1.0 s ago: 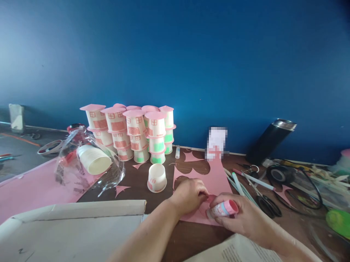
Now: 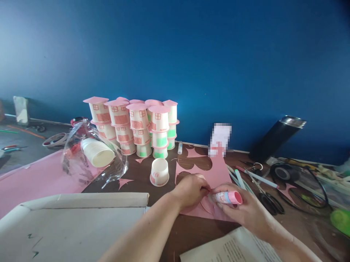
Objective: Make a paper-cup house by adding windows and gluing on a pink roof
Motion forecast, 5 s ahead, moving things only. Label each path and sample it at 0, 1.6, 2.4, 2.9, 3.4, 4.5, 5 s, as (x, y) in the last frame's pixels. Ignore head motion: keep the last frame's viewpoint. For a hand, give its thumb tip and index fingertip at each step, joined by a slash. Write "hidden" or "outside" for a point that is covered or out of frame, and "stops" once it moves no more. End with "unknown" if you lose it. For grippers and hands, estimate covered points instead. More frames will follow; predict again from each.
glue stick with pink end: (226, 197) (234, 188) (251, 176) (296, 199) (289, 201) (296, 204) (296, 204)
round pink paper roof: (208, 202) (209, 202) (209, 202) (209, 202) (210, 201) (211, 190) (214, 181)
left hand: (207, 190)/(212, 192) (206, 191)/(212, 196) (207, 191)/(212, 194) (208, 192)/(213, 194) (208, 192)/(213, 195) (200, 180)/(208, 172) (203, 164)/(203, 166)
right hand: (220, 201)/(213, 195) (228, 189)/(223, 193) (251, 173)/(242, 174) (288, 185)/(299, 193) (287, 189)/(303, 182) (223, 186)/(226, 193) (230, 184)/(230, 186)

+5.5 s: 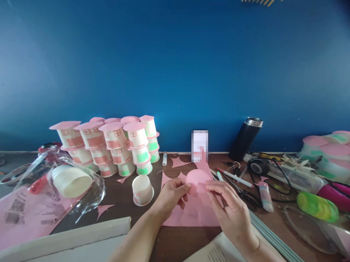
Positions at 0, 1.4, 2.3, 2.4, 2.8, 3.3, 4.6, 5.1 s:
round pink paper roof: (197, 181) (198, 182) (198, 182) (198, 183) (199, 183) (203, 181) (207, 182) (206, 184)
left hand: (192, 181)/(188, 191) (194, 184)/(190, 190) (195, 185)/(192, 190) (195, 185)/(192, 190) (195, 185)/(194, 189) (198, 185)/(195, 185) (203, 191)/(200, 196) (204, 192)/(201, 195)
right hand: (211, 193)/(206, 189) (201, 189)/(206, 199) (200, 190)/(204, 198) (200, 190)/(204, 199) (199, 191)/(205, 200) (202, 187)/(206, 189) stops

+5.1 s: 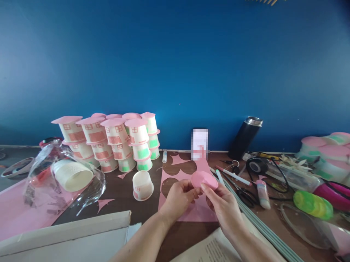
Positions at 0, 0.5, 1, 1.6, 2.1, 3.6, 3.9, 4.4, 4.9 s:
round pink paper roof: (205, 180) (204, 183) (198, 179) (200, 176) (194, 180) (201, 178) (194, 178) (192, 183) (195, 187)
left hand: (203, 188)/(200, 191) (204, 189)/(201, 192) (198, 184)/(196, 189) (197, 187)/(196, 183) (199, 181)/(200, 183) (202, 188)/(199, 185) (193, 180)/(193, 180) (179, 180)/(188, 177) (180, 170)/(181, 168)
right hand: (203, 183)/(203, 188) (203, 183)/(203, 188) (204, 183)/(203, 192) (200, 186)/(202, 191) (196, 189)/(197, 195) (197, 188)/(195, 184) (196, 188)/(197, 184) (206, 179)/(201, 187) (203, 185)/(198, 182)

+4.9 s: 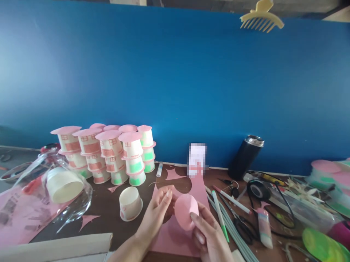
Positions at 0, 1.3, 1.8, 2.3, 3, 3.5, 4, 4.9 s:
round pink paper roof: (186, 211) (183, 212) (183, 206) (183, 212) (181, 192) (185, 209) stops
white paper cup with drawn windows: (131, 204) (131, 204) (131, 204) (131, 204) (131, 204) (131, 204) (131, 204) (163, 223)
left hand: (170, 191)/(173, 187) (175, 201)/(176, 197) (171, 193)/(175, 202) (176, 203)/(171, 209) (172, 192)/(171, 201) (168, 194)/(168, 186) (128, 185)/(121, 171) (170, 229)/(160, 200)

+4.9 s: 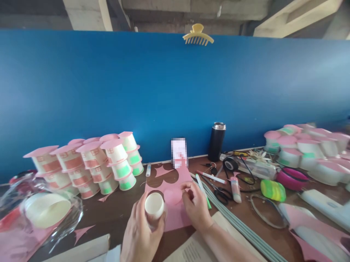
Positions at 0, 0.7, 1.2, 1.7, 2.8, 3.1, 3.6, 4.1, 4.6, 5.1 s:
glue stick with pink end: (236, 189) (236, 188) (228, 169) (189, 183) (184, 191) (185, 192) (184, 190) (185, 189) (184, 187) (186, 189)
white paper cup with drawn windows: (155, 208) (160, 208) (161, 207) (166, 208) (167, 210) (167, 210) (168, 209) (169, 209) (167, 209) (165, 210)
left hand: (161, 210)/(149, 190) (163, 211)/(154, 191) (162, 212)/(152, 189) (165, 219)/(157, 193) (168, 221)/(164, 201) (168, 222)/(164, 205) (167, 221)/(164, 207) (167, 221)/(164, 207) (167, 221)/(164, 205) (168, 223)/(162, 198)
right hand: (186, 190)/(181, 188) (228, 178)/(237, 176) (221, 167)/(228, 158) (191, 178)/(186, 172) (175, 198)/(176, 196) (175, 201)/(175, 193) (175, 199)/(177, 199) (175, 197)/(177, 197) (175, 196)/(176, 192) (175, 198)/(176, 193)

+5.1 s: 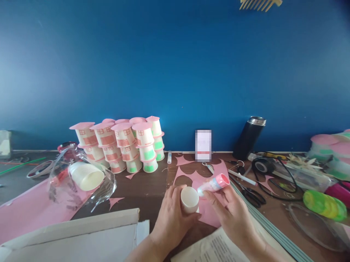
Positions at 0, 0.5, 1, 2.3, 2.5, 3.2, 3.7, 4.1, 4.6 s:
glue stick with pink end: (214, 184) (211, 185) (208, 182) (207, 181) (207, 182) (208, 184) (202, 179) stops
right hand: (206, 191)/(206, 186) (204, 192)/(202, 183) (203, 188)/(201, 184) (203, 186)/(202, 183) (203, 187)/(201, 179) (203, 192)/(201, 185) (197, 187)/(196, 181) (197, 187)/(194, 177) (196, 188)/(194, 177)

